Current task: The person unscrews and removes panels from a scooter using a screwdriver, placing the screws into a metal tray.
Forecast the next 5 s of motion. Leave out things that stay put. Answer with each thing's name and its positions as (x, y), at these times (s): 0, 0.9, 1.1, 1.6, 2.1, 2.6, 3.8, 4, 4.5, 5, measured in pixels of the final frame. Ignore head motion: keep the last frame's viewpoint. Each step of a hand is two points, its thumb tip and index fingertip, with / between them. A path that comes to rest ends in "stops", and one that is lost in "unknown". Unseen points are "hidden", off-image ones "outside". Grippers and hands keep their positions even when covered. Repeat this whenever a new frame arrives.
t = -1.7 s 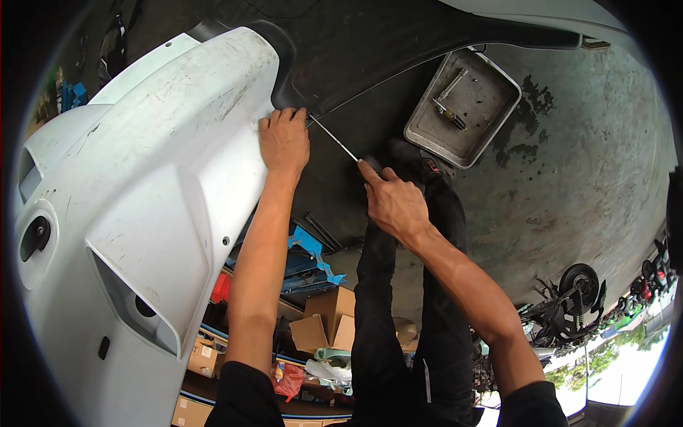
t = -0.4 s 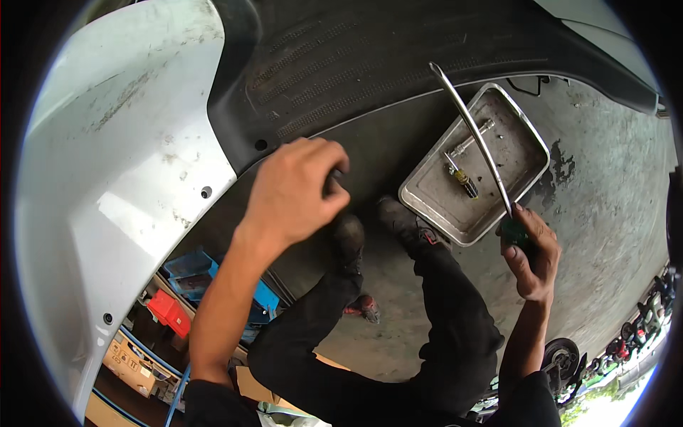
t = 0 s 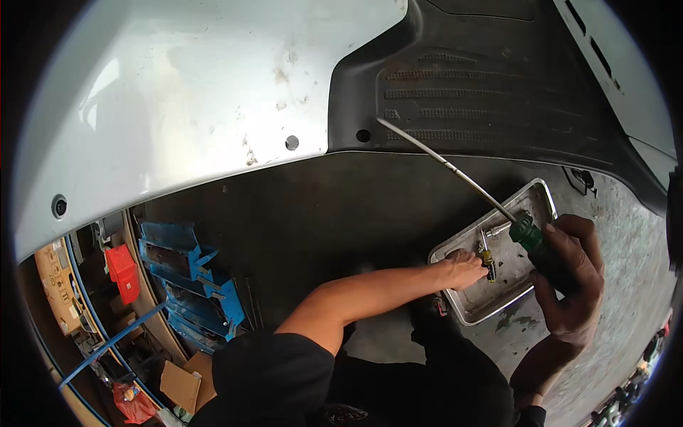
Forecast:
green-handled long screwdriver: (504, 211) (297, 57) (289, 22) (280, 15) (301, 13) (328, 12) (324, 56) (346, 13) (319, 43) (324, 57)
left hand: (469, 284)/(477, 275) (389, 108)/(379, 96) (383, 105)/(373, 104) (371, 114)/(364, 122) (358, 134)/(357, 128) (378, 89)/(388, 95) (389, 177)/(392, 171) (395, 177)/(397, 172) (406, 179)/(407, 175) (414, 184)/(420, 185)
right hand: (544, 277)/(555, 230) (191, 26)/outside (199, 46)/outside (230, 79)/(242, 38) (196, 201)/(219, 142) unknown

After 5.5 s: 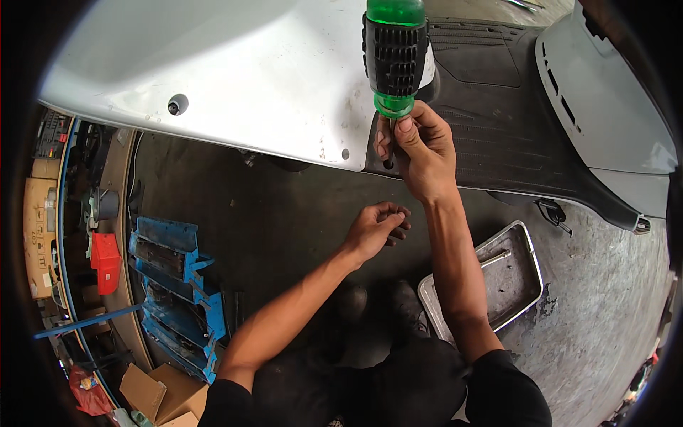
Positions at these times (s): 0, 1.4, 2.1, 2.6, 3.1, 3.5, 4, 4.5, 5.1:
green-handled long screwdriver: (394, 75) (539, 210) (553, 192) (519, 189) (479, 175) (470, 170) (462, 164) (472, 170) (465, 169)
left hand: (402, 213)/(407, 216) (445, 232)/(433, 259) (373, 172)/(403, 150) (379, 177)/(402, 172) (346, 160)/(368, 150) (376, 155)/(391, 155) (384, 153)/(399, 150) (379, 153)/(397, 153) (374, 154)/(392, 152)
right hand: (391, 122)/(384, 116) (514, 233)/(490, 216) (615, 205)/(575, 167) (557, 197)/(529, 170) (517, 175)/(486, 157) (546, 163)/(501, 163) (505, 181)/(494, 148) (535, 162)/(520, 192) (525, 178)/(506, 165)

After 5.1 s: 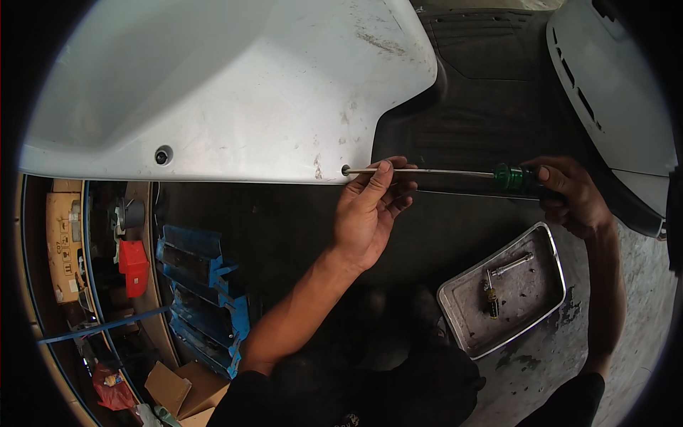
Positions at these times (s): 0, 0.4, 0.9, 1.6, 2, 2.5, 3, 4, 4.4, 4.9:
right hand: (544, 185)/(525, 170) (559, 168)/(530, 166) (545, 181)/(526, 160) (562, 165)/(533, 156) (563, 180)/(547, 163) (551, 164)/(542, 147) (556, 153)/(544, 151) (564, 152)/(548, 139) (554, 179)/(552, 155) (553, 192)/(552, 168)

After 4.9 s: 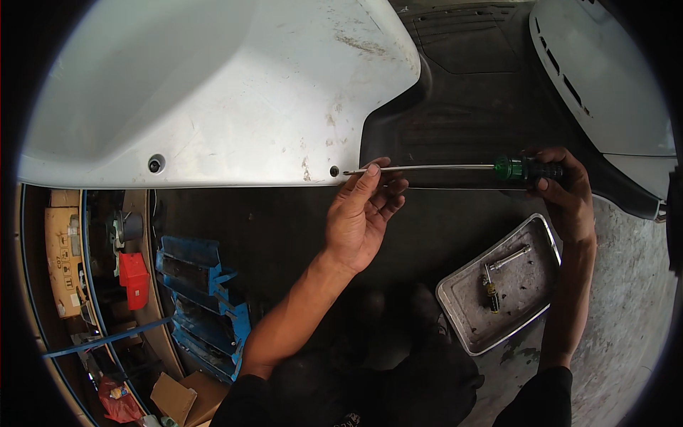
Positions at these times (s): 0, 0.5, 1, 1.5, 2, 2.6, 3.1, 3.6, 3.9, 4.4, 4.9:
green-handled long screwdriver: (478, 167) (474, 164) (486, 164) (593, 205) (459, 144) (404, 137) (426, 92) (419, 114) (423, 89) (428, 85) (424, 93)
small black screw: (335, 171) (337, 171) (346, 167) (460, 277) hidden hidden hidden hidden hidden hidden hidden
small dark metal screw: (154, 165) (154, 165) (154, 165) (154, 165) (154, 165) (154, 165) (154, 165) (172, 165) (177, 163) (138, 174) (158, 169)
left hand: (369, 171)/(386, 162) (365, 168)/(384, 162) (358, 164)/(382, 154) (464, 283)/(464, 271) (293, 183)/(314, 104) (203, 166)/(226, 112) (205, 160)/(130, 151) (211, 149)/(132, 150) (212, 151)/(134, 149) (211, 150)/(132, 147) (210, 150)/(133, 142)
right hand: (541, 180)/(539, 157) (537, 178)/(535, 155) (552, 182)/(550, 159) (645, 227)/(640, 207) (599, 166)/(580, 127) (577, 139)/(531, 113) (565, 151)/(525, 36) (557, 163)/(528, 50) (553, 134)/(523, 28) unknown

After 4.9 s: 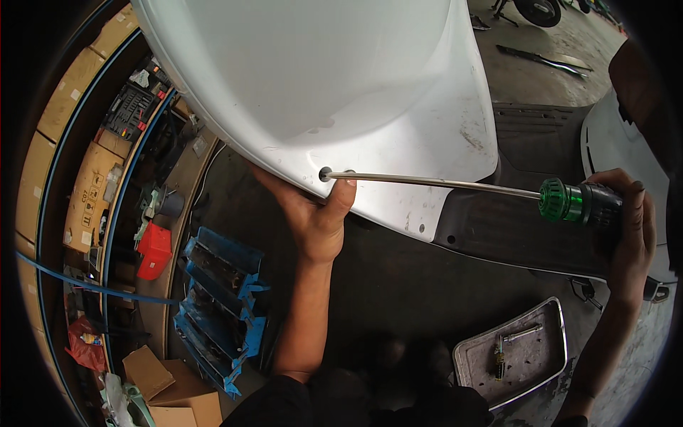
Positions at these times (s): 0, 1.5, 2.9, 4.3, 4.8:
right hand: (620, 194)/(606, 158) (619, 183)/(596, 162) (631, 204)/(608, 156) (591, 242)/(594, 210) (589, 246)/(594, 212)

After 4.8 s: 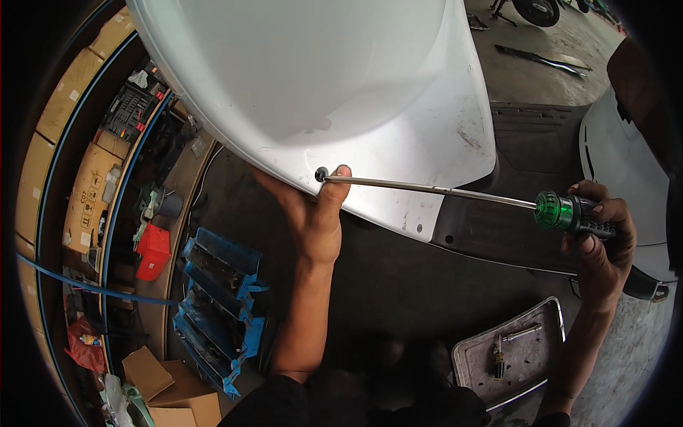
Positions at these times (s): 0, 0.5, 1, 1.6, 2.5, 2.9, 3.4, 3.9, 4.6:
green-handled long screwdriver: (504, 200) (511, 204) (514, 199) (511, 204) (556, 386) (549, 358) (500, 191) (540, 47) hidden
left hand: (345, 170)/(263, 138) (346, 171)/(263, 138) (347, 170)/(261, 141) (351, 166)/(262, 139) (298, 156)/(285, 140) (297, 166)/(272, 144) (296, 147)/(172, 80) unknown
right hand: (587, 246)/(593, 211) (598, 255)/(598, 213) (631, 214)/(609, 162) (593, 237)/(586, 204) (578, 393)/(581, 387) (580, 369)/(582, 363) (606, 250)/(598, 215) unknown

